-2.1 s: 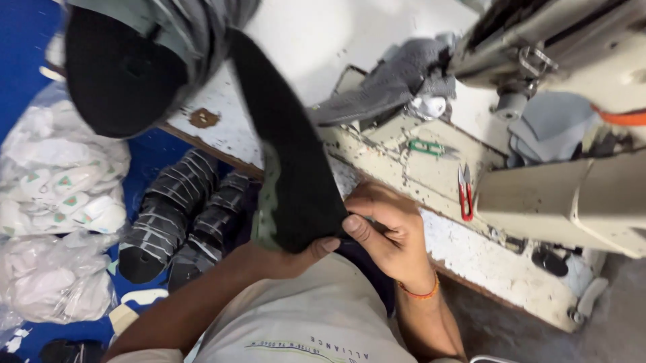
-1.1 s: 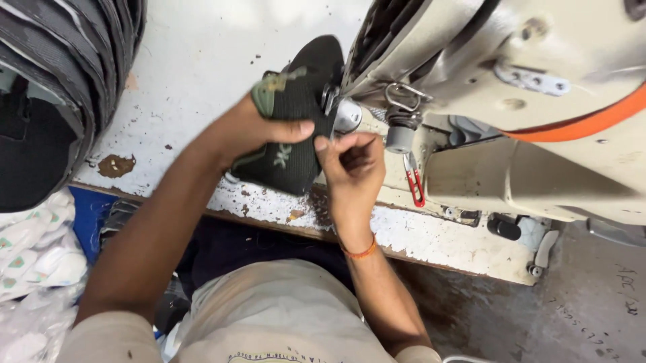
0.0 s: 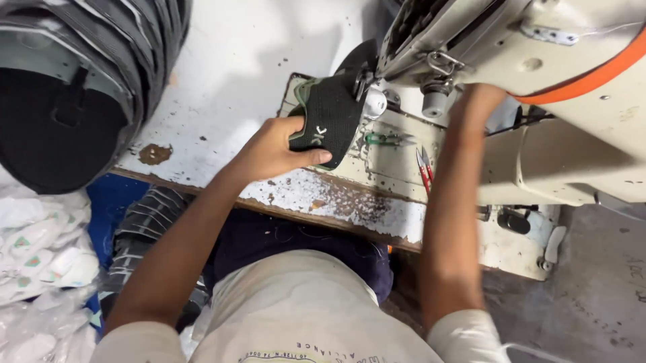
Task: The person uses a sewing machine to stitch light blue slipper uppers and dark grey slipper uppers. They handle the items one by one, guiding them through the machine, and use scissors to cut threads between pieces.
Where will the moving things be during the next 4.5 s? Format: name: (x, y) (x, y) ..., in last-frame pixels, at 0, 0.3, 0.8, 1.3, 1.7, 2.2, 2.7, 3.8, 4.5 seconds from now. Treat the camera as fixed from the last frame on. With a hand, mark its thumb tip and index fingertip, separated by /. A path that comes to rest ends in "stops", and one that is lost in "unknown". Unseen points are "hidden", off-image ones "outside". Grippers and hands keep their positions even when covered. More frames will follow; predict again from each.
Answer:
black shoe upper with green trim: (333, 113) (313, 91) (305, 76) (318, 72) (338, 57) (380, 98) (299, 82) stops
grey knit shoe upper: (59, 126) (59, 126) (59, 126) (59, 126) (59, 126) (59, 126) (59, 126) (293, 119) (288, 192)
left hand: (332, 156)/(327, 141) (320, 132)/(308, 137) (334, 85)/(313, 102) (326, 109)/(336, 76) (336, 74)/(333, 53) (338, 32)/(316, 56) (205, 36)/(174, 22) (251, 235)/(223, 204) (309, 260)/(316, 218)
right hand: (477, 68)/(473, 68) (354, 131)/(338, 130) (336, 150)/(334, 160) (348, 129)/(341, 134) (340, 137)/(337, 134) (332, 137)/(334, 150) (279, 198)/(279, 191) (300, 200)/(303, 172) (316, 222)/(310, 212)

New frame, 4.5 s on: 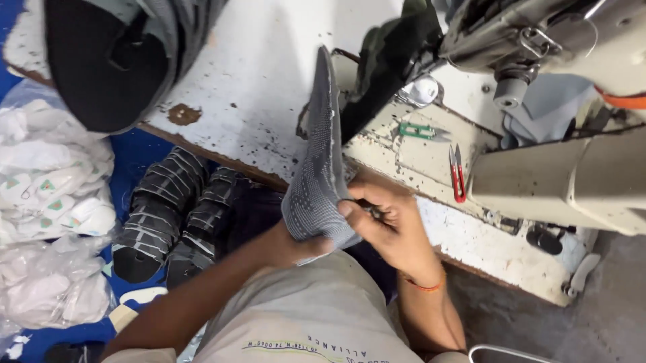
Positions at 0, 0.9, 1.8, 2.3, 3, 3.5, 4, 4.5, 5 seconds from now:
grey knit shoe upper: (321, 176) (365, 122) (395, 101) (389, 89) (399, 60) (398, 82) (391, 108) (412, 64) (408, 58)
grey knit shoe upper: (106, 61) (106, 61) (106, 61) (106, 61) (106, 61) (106, 61) (106, 61) (106, 61) (135, 39)
left hand: (332, 248)/(343, 207) (380, 135)/(381, 116) (403, 112)/(404, 88) (375, 112)/(357, 119) (384, 35)/(373, 32) (391, 65)/(401, 35) (420, 13)/(396, 32) outside (144, 89)/(138, 56)
right hand: (347, 210)/(341, 199) (403, 129)/(416, 132) (521, 72)/(520, 69) (403, 126)/(393, 130) (392, 128)/(387, 128) (394, 121)/(389, 120) (398, 111)/(393, 118) (335, 123)/(336, 125) (316, 160)/(318, 153)

